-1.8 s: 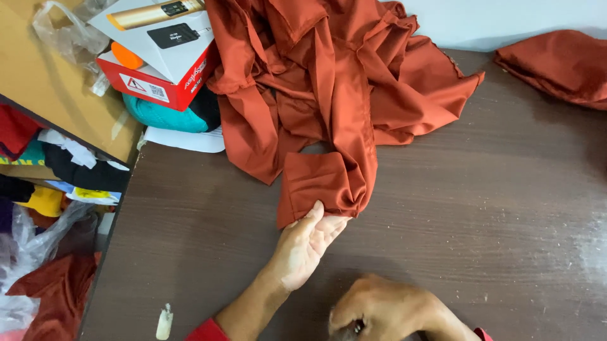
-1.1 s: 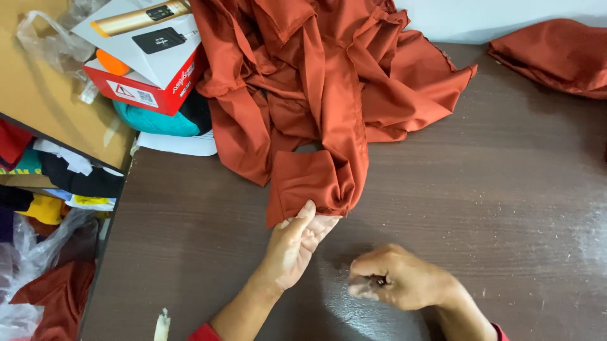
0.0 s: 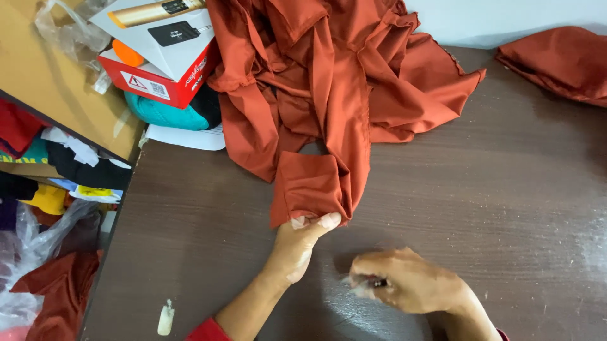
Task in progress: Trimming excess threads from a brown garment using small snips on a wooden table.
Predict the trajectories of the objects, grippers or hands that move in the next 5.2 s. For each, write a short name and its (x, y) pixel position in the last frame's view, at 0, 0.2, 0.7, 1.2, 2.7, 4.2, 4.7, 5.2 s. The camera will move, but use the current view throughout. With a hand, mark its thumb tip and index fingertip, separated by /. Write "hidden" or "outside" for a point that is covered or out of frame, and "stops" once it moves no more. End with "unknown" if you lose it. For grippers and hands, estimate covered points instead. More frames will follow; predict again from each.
small metal thread snips: (374, 282) (371, 251) (364, 230) (364, 238) (382, 264) (404, 222) (384, 228) (387, 232)
left hand: (339, 215)/(333, 211) (337, 216)/(330, 220) (340, 219)/(337, 222) (343, 220)/(340, 217) (326, 207)/(329, 234) (345, 224)/(353, 218) (323, 208)/(304, 223) (339, 219)/(338, 230)
right hand: (356, 295)/(357, 284) (357, 270)/(355, 241) (354, 236)/(366, 224) (347, 246)/(354, 242) (368, 260)/(363, 269) (379, 212)/(370, 208) (360, 228)/(356, 218) (363, 224)/(360, 225)

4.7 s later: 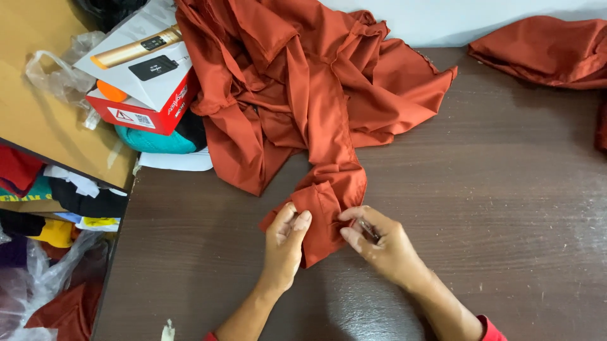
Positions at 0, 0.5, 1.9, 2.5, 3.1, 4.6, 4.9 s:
rust-brown shirt: (310, 104) (310, 105) (311, 106) (313, 106) (306, 98) (331, 101) (354, 116)
small metal thread snips: (368, 229) (371, 232) (380, 220) (390, 210) (387, 205) hidden hidden
left hand: (308, 215)/(291, 231) (323, 224)/(323, 235) (334, 237)/(337, 223) (267, 223)/(267, 222) (340, 245)/(336, 228) (295, 207)/(300, 187) (256, 194)/(250, 181)
right hand: (345, 231)/(341, 222) (348, 227)/(345, 228) (359, 212)/(360, 236) (370, 204)/(365, 225) (361, 214)/(366, 207) (558, 274)/(549, 267) outside

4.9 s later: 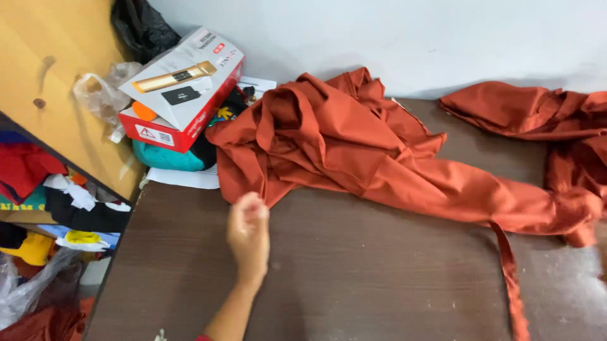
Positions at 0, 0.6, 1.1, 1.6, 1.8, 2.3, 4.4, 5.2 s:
rust-brown shirt: (346, 152) (346, 152) (365, 145) (353, 152) (345, 154) (350, 151) (366, 159) (372, 161)
small metal thread snips: hidden outside (524, 321) (388, 243) (373, 237) (372, 245) hidden (360, 222)
left hand: (261, 208)/(256, 197) (304, 218)/(302, 204) (332, 246)/(335, 234) (341, 249)/(345, 242) (336, 246)/(343, 241) (342, 251)/(342, 232) (257, 70)/(259, 75) (295, 128)/(290, 120)
right hand: (573, 224)/(566, 215) outside/(588, 309) (513, 322)/(524, 326) (368, 251)/(366, 250) (351, 245)/(350, 247) (351, 255)/(353, 243) (453, 107)/(446, 93) (368, 228)/(361, 209)

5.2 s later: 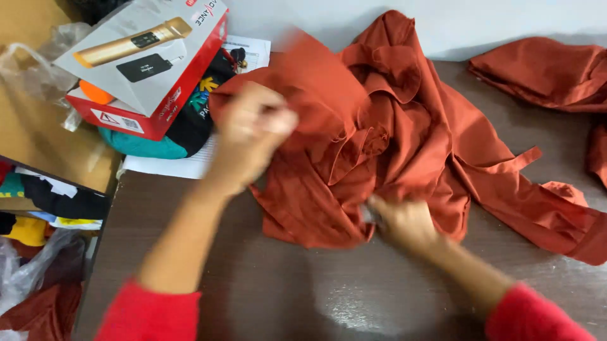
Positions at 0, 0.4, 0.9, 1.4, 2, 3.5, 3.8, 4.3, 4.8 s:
rust-brown shirt: (384, 142) (374, 91) (368, 129) (389, 125) (388, 122) (399, 115) (381, 116) (373, 114) (373, 116)
small metal thread snips: (369, 214) (456, 97) (360, 279) (363, 254) (396, 233) (381, 248) (372, 259) (331, 335) (354, 265)
left hand: (292, 119)/(286, 107) (254, 253)/(263, 248) (303, 213)/(284, 207) (334, 281)/(336, 227) (319, 243)/(304, 236) (332, 251)/(350, 253) (311, 238)/(319, 250) (309, 235)/(311, 241) (319, 246)/(326, 248)
right hand: (378, 220)/(370, 200) (472, 110)/(459, 90) (334, 293)/(333, 264) (346, 257)/(343, 236) (378, 225)/(372, 223) (351, 254)/(356, 266) (346, 264)/(340, 270) outside/(318, 328) (351, 271)/(356, 257)

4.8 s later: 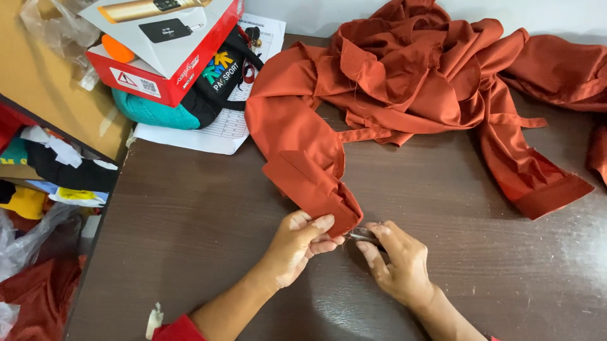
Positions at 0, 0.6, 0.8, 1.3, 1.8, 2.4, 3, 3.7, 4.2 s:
small metal thread snips: (366, 237) (364, 234) (363, 235) (361, 237) (361, 238) (359, 240) (373, 250) (381, 250) (376, 251)
left hand: (332, 217)/(338, 221) (328, 215)/(329, 219) (328, 216)/(334, 213) (331, 219)/(335, 221) (331, 220)/(331, 226) (330, 220)/(333, 223) (334, 221)/(336, 224) (337, 225)/(318, 241) (343, 241)/(346, 250)
right hand: (363, 242)/(367, 230) (365, 240)/(365, 231) (362, 241)/(367, 229) (357, 243)/(364, 233) (359, 242)/(363, 236) (354, 245)/(361, 232) (347, 253)/(363, 236) (371, 239)/(365, 247) (361, 238)/(359, 226)

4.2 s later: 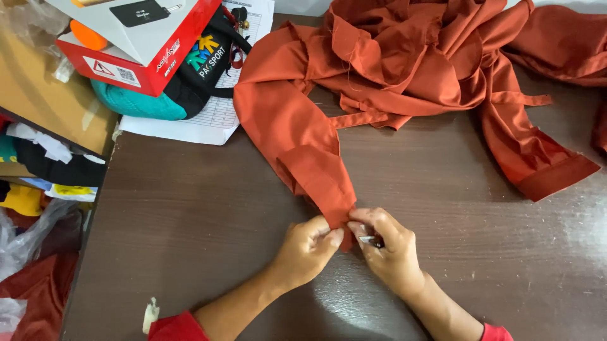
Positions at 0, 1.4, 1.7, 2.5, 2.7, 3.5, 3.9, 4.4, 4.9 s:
small metal thread snips: (371, 241) (363, 227) (367, 215) (388, 209) (379, 229) (365, 227) stops
left hand: (338, 232)/(341, 240) (332, 215)/(326, 214) (334, 217)/(327, 219) (339, 223)/(346, 217) (346, 231)/(348, 224) (334, 216)/(342, 212) (334, 217)/(342, 214) (336, 218)/(343, 214) (338, 222)/(346, 219)
right hand: (355, 227)/(353, 216) (356, 232)/(362, 219) (359, 224)/(357, 227) (372, 215)/(365, 220) (357, 227)/(358, 231) (354, 235)/(362, 221) (353, 235)/(361, 222) (353, 238)/(362, 225) (357, 235)/(362, 225)

